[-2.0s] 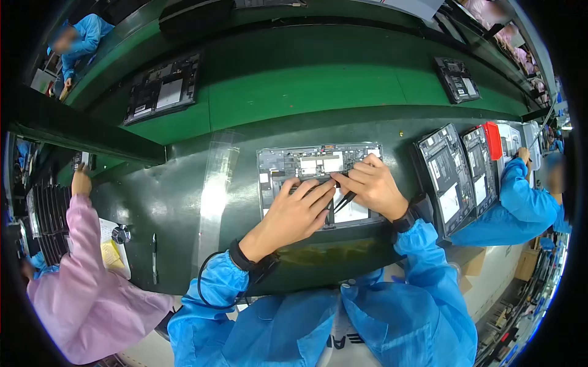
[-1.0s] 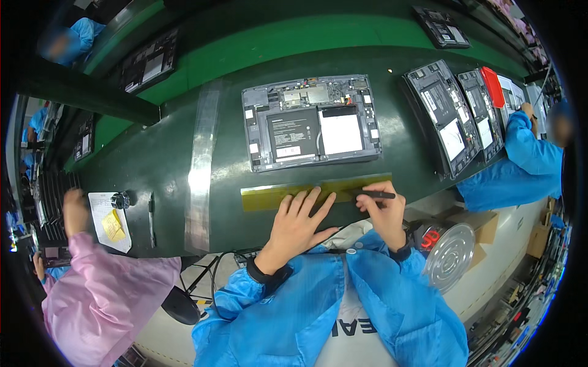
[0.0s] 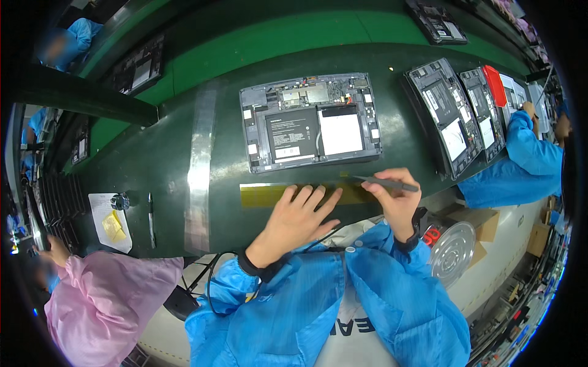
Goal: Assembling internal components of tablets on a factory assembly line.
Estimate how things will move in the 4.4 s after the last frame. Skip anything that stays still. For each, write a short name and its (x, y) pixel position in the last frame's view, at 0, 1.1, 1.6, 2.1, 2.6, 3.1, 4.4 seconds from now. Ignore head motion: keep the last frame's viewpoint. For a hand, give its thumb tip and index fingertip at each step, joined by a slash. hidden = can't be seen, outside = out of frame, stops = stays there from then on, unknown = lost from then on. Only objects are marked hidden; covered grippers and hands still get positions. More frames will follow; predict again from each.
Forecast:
black tweezers: (388, 183) (389, 175) (354, 198) (424, 143) (359, 65) (352, 69) (371, 73)
open tablet chassis: (311, 122) (311, 122) (311, 122) (311, 122) (311, 122) (311, 122) (265, 21)
yellow tape strip: (314, 194) (311, 193) (315, 196) (311, 190) (332, 176) stops
left hand: (333, 220)/(336, 187) (332, 217)/(339, 190) (332, 230)/(332, 204) (328, 206)/(332, 173) (344, 135)/(352, 112) (347, 140)/(351, 112) (291, 11)/(290, 10)
right hand: (368, 186)/(375, 174) (371, 177)/(374, 169) (338, 198)/(342, 191) (405, 144)/(408, 134) (356, 78)/(361, 55) (348, 85)/(354, 59) (360, 81)/(373, 69)

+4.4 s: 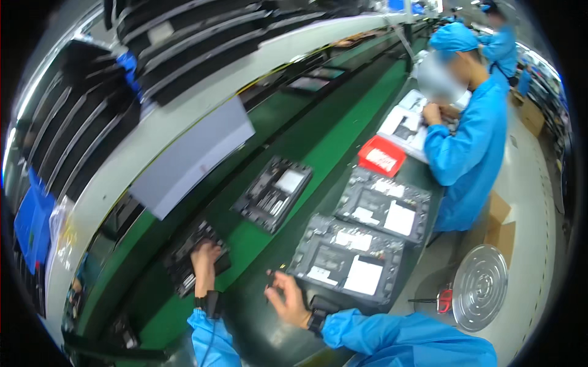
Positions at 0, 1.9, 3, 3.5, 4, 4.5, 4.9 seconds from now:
black tweezers: (272, 278) (275, 280) (278, 312) stops
open tablet chassis: (196, 259) (176, 290) stops
open tablet chassis: (347, 260) (256, 333) (263, 327) stops
left hand: (205, 245)/(205, 241) (226, 352)/(211, 338) (276, 343)/(267, 331) stops
right hand: (267, 291)/(272, 273) (275, 291)/(277, 286) (279, 314)/(269, 309) stops

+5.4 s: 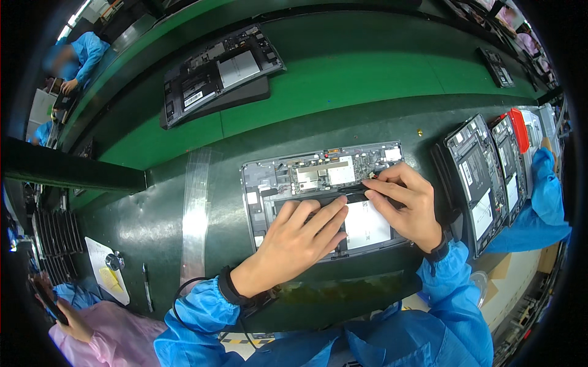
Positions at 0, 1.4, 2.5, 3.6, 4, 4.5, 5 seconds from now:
black tweezers: (377, 193) (405, 171) (378, 148) (410, 247) (393, 316) (409, 273) (390, 281)
yellow tape strip: (338, 289) (338, 289) (338, 289) (338, 289) (338, 289) (330, 291) (321, 285)
left hand: (335, 236)/(342, 210) (360, 223)/(366, 198) (364, 217)/(372, 192) (315, 303)/(328, 281) (371, 317)/(380, 300) (359, 308)/(357, 278) (365, 312)/(358, 278)
right hand: (370, 195)/(367, 180) (385, 175)/(393, 175) (373, 175)/(384, 151) (405, 251)/(411, 238) (388, 315)/(394, 306) (383, 281)/(394, 269) (367, 276)/(373, 269)

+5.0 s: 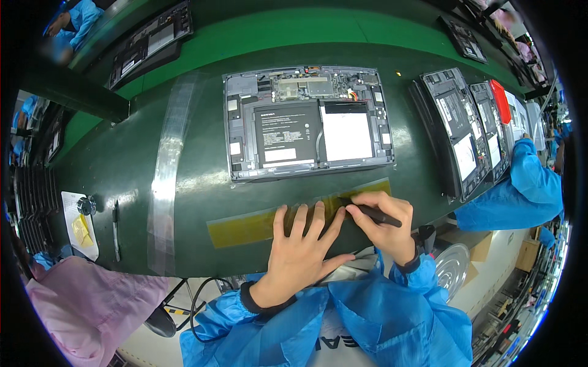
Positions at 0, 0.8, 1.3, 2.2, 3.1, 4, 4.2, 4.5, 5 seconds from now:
black tweezers: (375, 213) (379, 134) (364, 141) (363, 212) (379, 60) (364, 60) (379, 58) (379, 66) (428, 70)
open tablet chassis: (308, 122) (308, 122) (308, 122) (308, 122) (308, 122) (308, 122) (308, 122) (299, 119) (286, 23)
yellow tape strip: (300, 217) (316, 210) (316, 210) (298, 212) (323, 204) stops
left hand: (349, 256)/(340, 213) (315, 203)/(321, 149) (313, 205)/(317, 149) (334, 262)/(329, 215) (349, 137)/(355, 100) (349, 144)/(359, 107) (347, 134)/(358, 102) (232, 113)/(213, 105) (228, 4)/(235, 17)
right hand: (350, 208)/(355, 198) (357, 143)/(359, 127) (346, 149)/(344, 133) (345, 210)/(345, 195) (377, 59)/(393, 43) (358, 70)/(376, 37) (367, 64)/(388, 38) (372, 68)/(381, 56) (421, 78)/(433, 61)

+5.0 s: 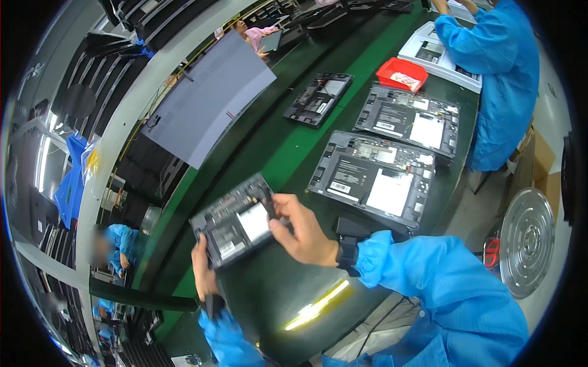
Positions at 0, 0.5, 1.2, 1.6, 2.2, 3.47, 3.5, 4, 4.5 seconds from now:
black tweezers: (274, 213) hidden hidden (298, 235) (277, 247) (293, 247) (293, 247) (285, 257) (287, 253)
open tablet chassis: (235, 221) (232, 202) stops
open tablet chassis: (372, 177) (369, 175) (277, 273) stops
left hand: (202, 233)/(213, 234) (309, 155)/(317, 158) (248, 315)/(241, 310) (294, 285)/(279, 285) (293, 289)/(281, 277) (301, 282)/(289, 268) (301, 281)/(289, 267) (294, 289)/(282, 275) (297, 287)/(285, 273)
right hand: (272, 225)/(273, 202) (426, 198)/(430, 186) (308, 208)/(307, 202) (290, 230)/(296, 238) (285, 252)/(281, 243) unknown

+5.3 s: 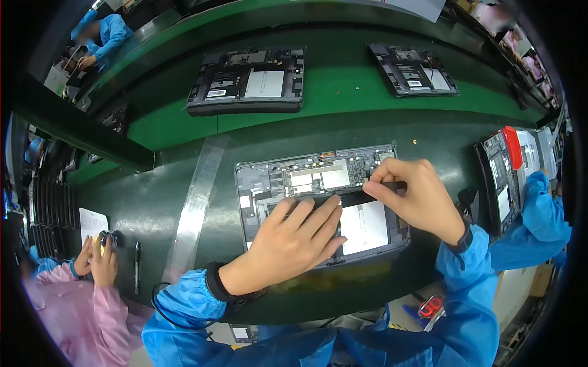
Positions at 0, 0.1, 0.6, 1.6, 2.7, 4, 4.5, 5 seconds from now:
black tweezers: (393, 185) (390, 185) (387, 181) (356, 154) (393, 310) (437, 275) (394, 219) (401, 231)
yellow tape strip: (322, 277) (322, 277) (322, 277) (322, 277) (322, 277) (308, 270) (315, 274) (315, 274)
left hand: (333, 240)/(336, 210) (333, 239)/(336, 210) (338, 238)/(339, 207) (333, 229)/(339, 206) (363, 317)/(369, 308) (367, 301)/(377, 271) (325, 266)/(342, 234) (348, 265)/(352, 231)
right hand: (367, 187)/(378, 184) (362, 188)/(373, 187) (361, 184)/(370, 183) (353, 169)/(360, 154) (385, 316)/(392, 303) (413, 275)/(427, 267) (374, 228)/(376, 213) (382, 238)/(385, 227)

